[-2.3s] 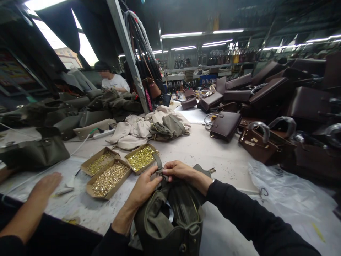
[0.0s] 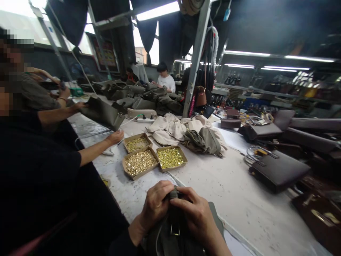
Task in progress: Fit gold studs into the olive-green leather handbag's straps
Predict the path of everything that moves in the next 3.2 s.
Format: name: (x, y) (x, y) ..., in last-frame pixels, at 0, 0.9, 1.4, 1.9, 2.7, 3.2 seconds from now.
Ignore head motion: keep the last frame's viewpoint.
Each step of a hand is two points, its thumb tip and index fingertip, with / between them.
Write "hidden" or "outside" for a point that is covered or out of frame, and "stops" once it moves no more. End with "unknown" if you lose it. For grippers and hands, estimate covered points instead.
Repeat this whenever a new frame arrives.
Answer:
olive-green leather handbag: (175, 235) hidden hidden hidden (200, 252) outside
small gold stud: hidden hidden hidden (141, 155) (181, 209) hidden
right hand: (182, 207)/(169, 202) (151, 169)/(149, 171) (145, 168)/(143, 171) (144, 158)/(140, 161) (185, 208)/(182, 205) (189, 224)/(185, 226)

